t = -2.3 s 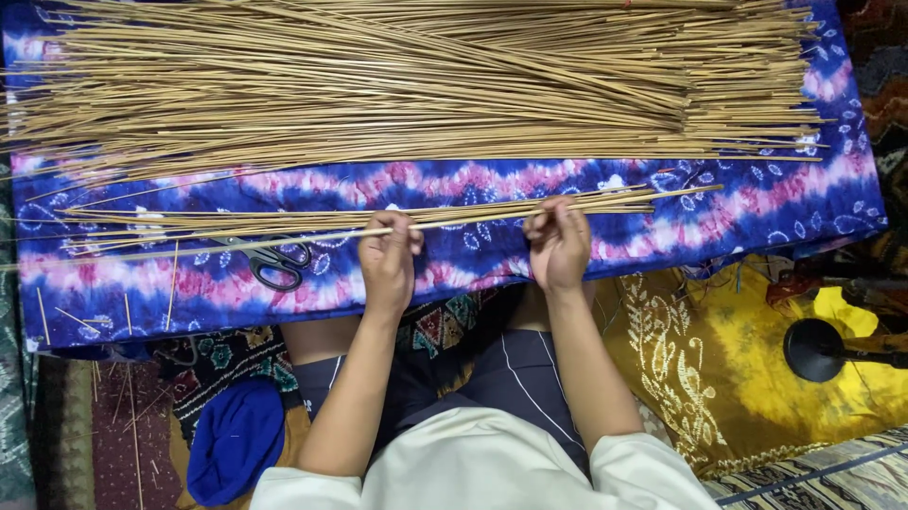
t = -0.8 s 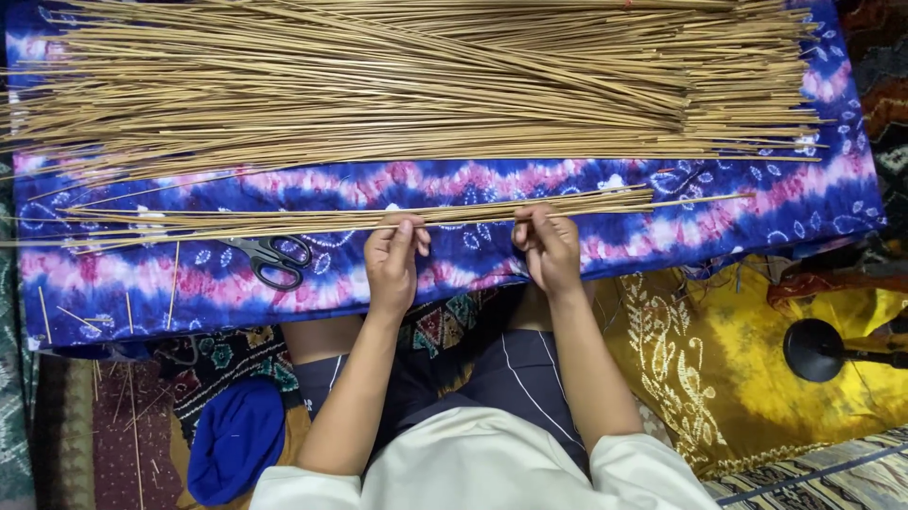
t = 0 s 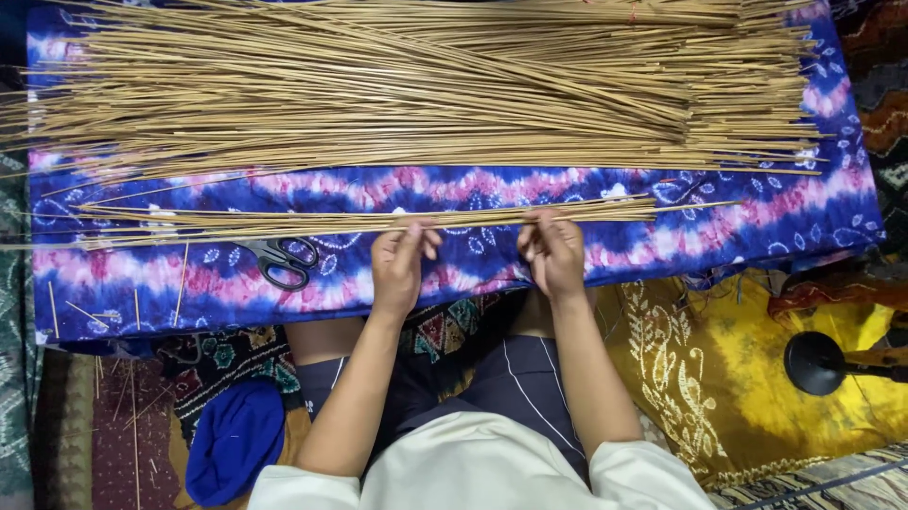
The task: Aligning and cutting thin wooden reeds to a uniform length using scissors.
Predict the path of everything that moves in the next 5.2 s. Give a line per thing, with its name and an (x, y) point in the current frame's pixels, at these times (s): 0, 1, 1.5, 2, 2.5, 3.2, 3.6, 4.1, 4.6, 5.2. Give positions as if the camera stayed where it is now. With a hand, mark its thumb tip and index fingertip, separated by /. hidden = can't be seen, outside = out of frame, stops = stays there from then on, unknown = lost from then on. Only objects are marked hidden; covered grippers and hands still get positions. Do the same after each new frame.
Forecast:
single thin reed: (372, 227) (362, 223) (361, 224) (357, 235) (356, 241) (349, 247) (352, 242) (348, 245) (353, 238) (372, 230)
left hand: (417, 223)/(433, 221) (409, 222)/(424, 217) (391, 219)/(410, 214) (408, 221)/(424, 223) (428, 228)/(439, 228) (443, 233)/(452, 231) (429, 228)/(442, 226) (437, 230)/(447, 227) (439, 225)/(447, 221) (423, 224)/(436, 217)
right hand: (547, 216)/(527, 215) (572, 212)/(552, 211) (580, 211)/(560, 209) (566, 209)/(546, 209) (568, 213)/(547, 217) (542, 216)/(522, 219) (577, 210)/(552, 208) (550, 213)/(529, 214) (557, 210)/(539, 212) (560, 207)/(540, 210)

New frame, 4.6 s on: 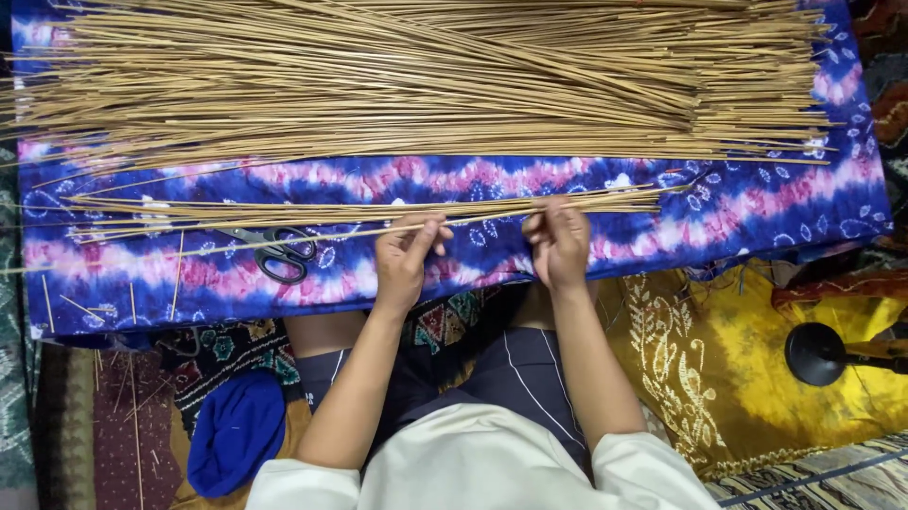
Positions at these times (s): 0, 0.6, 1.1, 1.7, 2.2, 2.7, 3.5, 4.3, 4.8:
single thin reed: (349, 234) (368, 225) (355, 236) (389, 225) (398, 221) (420, 231) (498, 214) (469, 211) (386, 220)
left hand: (436, 220)/(444, 216) (420, 219)/(434, 212) (433, 224)/(445, 220) (409, 219)/(424, 216) (408, 217)/(423, 214) (437, 228)/(448, 222) (417, 218)/(433, 219) (401, 214)/(417, 214) (410, 212)/(426, 213)
right hand: (556, 204)/(538, 206) (559, 201)/(539, 204) (535, 213)/(518, 214) (573, 201)/(549, 200) (559, 206)/(534, 205) (533, 211)/(514, 215) (550, 204)/(534, 206) stops

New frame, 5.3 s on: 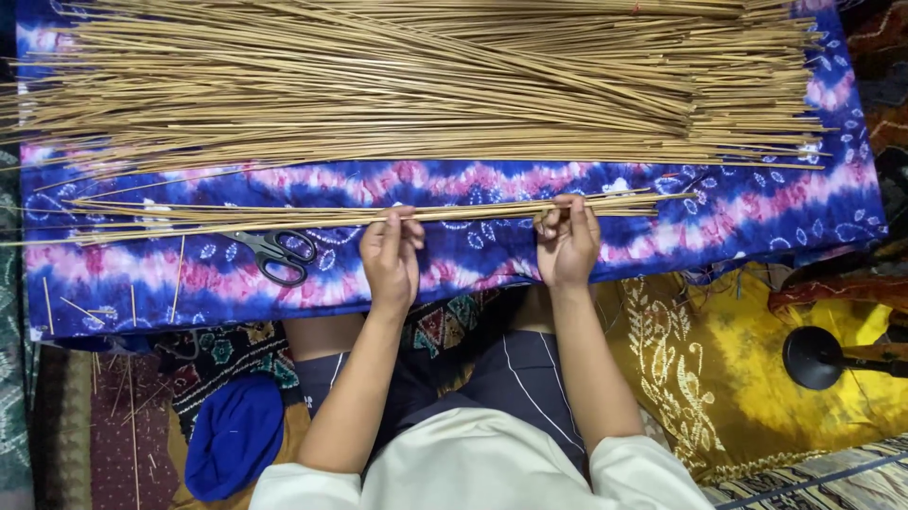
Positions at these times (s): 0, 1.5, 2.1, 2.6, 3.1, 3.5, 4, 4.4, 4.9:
single thin reed: (352, 222) (350, 230) (358, 227) (321, 240) hidden hidden hidden hidden hidden
small bundle of reeds: (365, 215) (365, 215) (365, 215) (365, 215) (367, 213) (367, 210) (367, 214) (365, 223) (345, 228)
left hand: (394, 214)/(411, 209) (425, 216)/(441, 214) (400, 215)/(419, 211) (341, 231)/(362, 224) (390, 234)/(383, 225) (419, 209)/(424, 204) (430, 221)/(429, 203) (427, 219)/(421, 215) (426, 237)/(409, 225)
right hand: (580, 200)/(559, 198) (557, 204)/(539, 205) (532, 211)/(509, 205) (525, 209)/(523, 204) (535, 203)/(530, 198) (531, 201)/(525, 198) (530, 218)/(520, 200) (533, 228)/(525, 208) (542, 237)/(547, 225)

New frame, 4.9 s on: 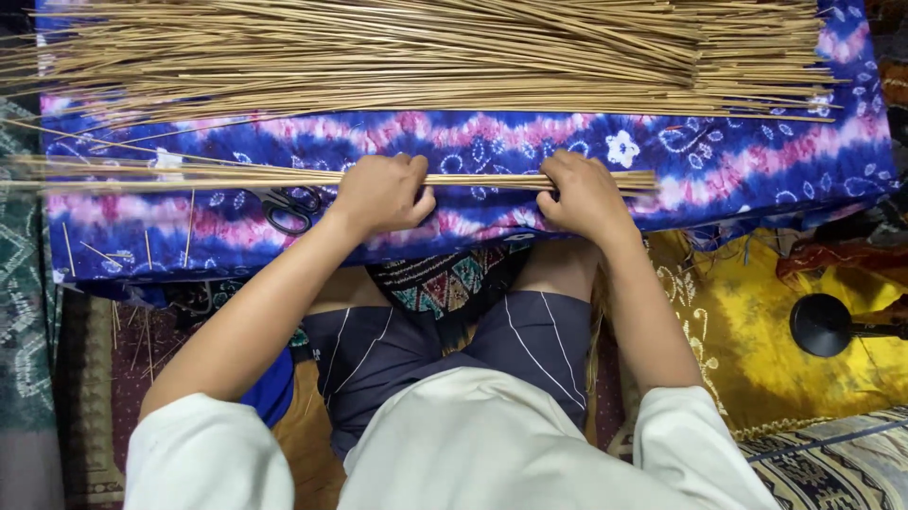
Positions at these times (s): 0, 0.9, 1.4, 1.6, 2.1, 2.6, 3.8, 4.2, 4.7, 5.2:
small bundle of reeds: (340, 178) (335, 185) (322, 169) (323, 167) (331, 168) (427, 173) (634, 159) (646, 159) (639, 155) (636, 155)
left hand: (425, 192)/(408, 180) (477, 197)/(448, 186) (449, 168)/(443, 171) (435, 170)/(433, 158) (437, 171)/(436, 163) (444, 181)/(424, 173) (455, 179)/(447, 178) (466, 183)/(459, 180) (411, 181)/(412, 183) (412, 186)/(414, 179)
right hand: (544, 195)/(550, 182) (672, 144)/(639, 120) (548, 176)/(550, 168) (549, 165)/(556, 153) (555, 173)/(560, 156) (577, 170)/(594, 175) (555, 173)/(572, 175) (489, 186)/(501, 185) (492, 184)/(489, 177) (491, 182)/(483, 171)

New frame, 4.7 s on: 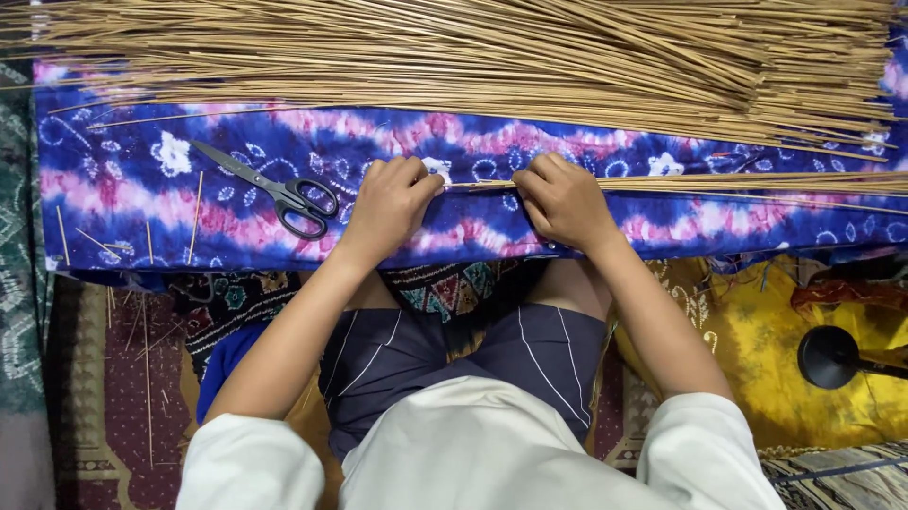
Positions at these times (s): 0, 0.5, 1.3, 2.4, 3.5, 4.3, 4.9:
small bundle of reeds: (688, 183) (684, 182) (668, 176) (592, 146) (659, 175) stops
black-handled scissors: (282, 194) (282, 194) (282, 194) (276, 172) (506, 251) (486, 240) (479, 236)
left hand: (438, 184)/(438, 186) (438, 189)/(442, 181) (362, 185)/(361, 169) (235, 229)/(226, 213) (449, 181)/(447, 182) (447, 177)/(446, 182) (444, 173)/(445, 177)
right hand: (522, 192)/(519, 185) (521, 191)/(513, 179) (491, 190)/(491, 164) (315, 201)/(338, 190) (522, 266)/(504, 297) (487, 255)/(484, 287) (472, 248)/(476, 281)

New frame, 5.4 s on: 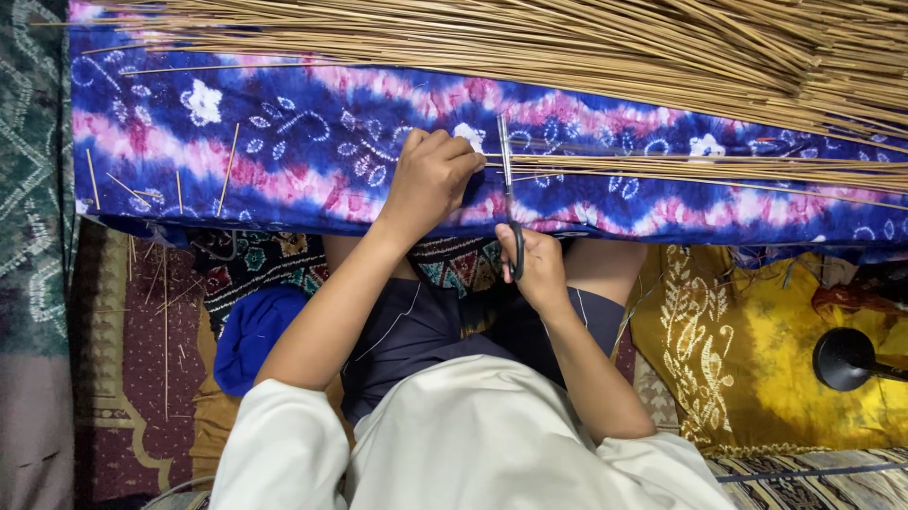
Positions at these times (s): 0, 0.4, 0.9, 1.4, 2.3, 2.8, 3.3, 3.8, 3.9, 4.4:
black-handled scissors: (511, 215) (523, 217) (515, 230) (508, 235) (509, 213) stops
left hand: (481, 158)/(480, 167) (437, 138)/(447, 110) (463, 152)/(460, 153) (461, 150)/(461, 150) (460, 157)/(462, 158) (457, 161)/(462, 160) stops
right hand: (499, 228)/(500, 264) (522, 233)/(503, 258) (515, 245)/(500, 276) (509, 248)/(499, 285) (507, 222)/(500, 259) (500, 225)/(502, 262) (501, 221)/(499, 258) stops

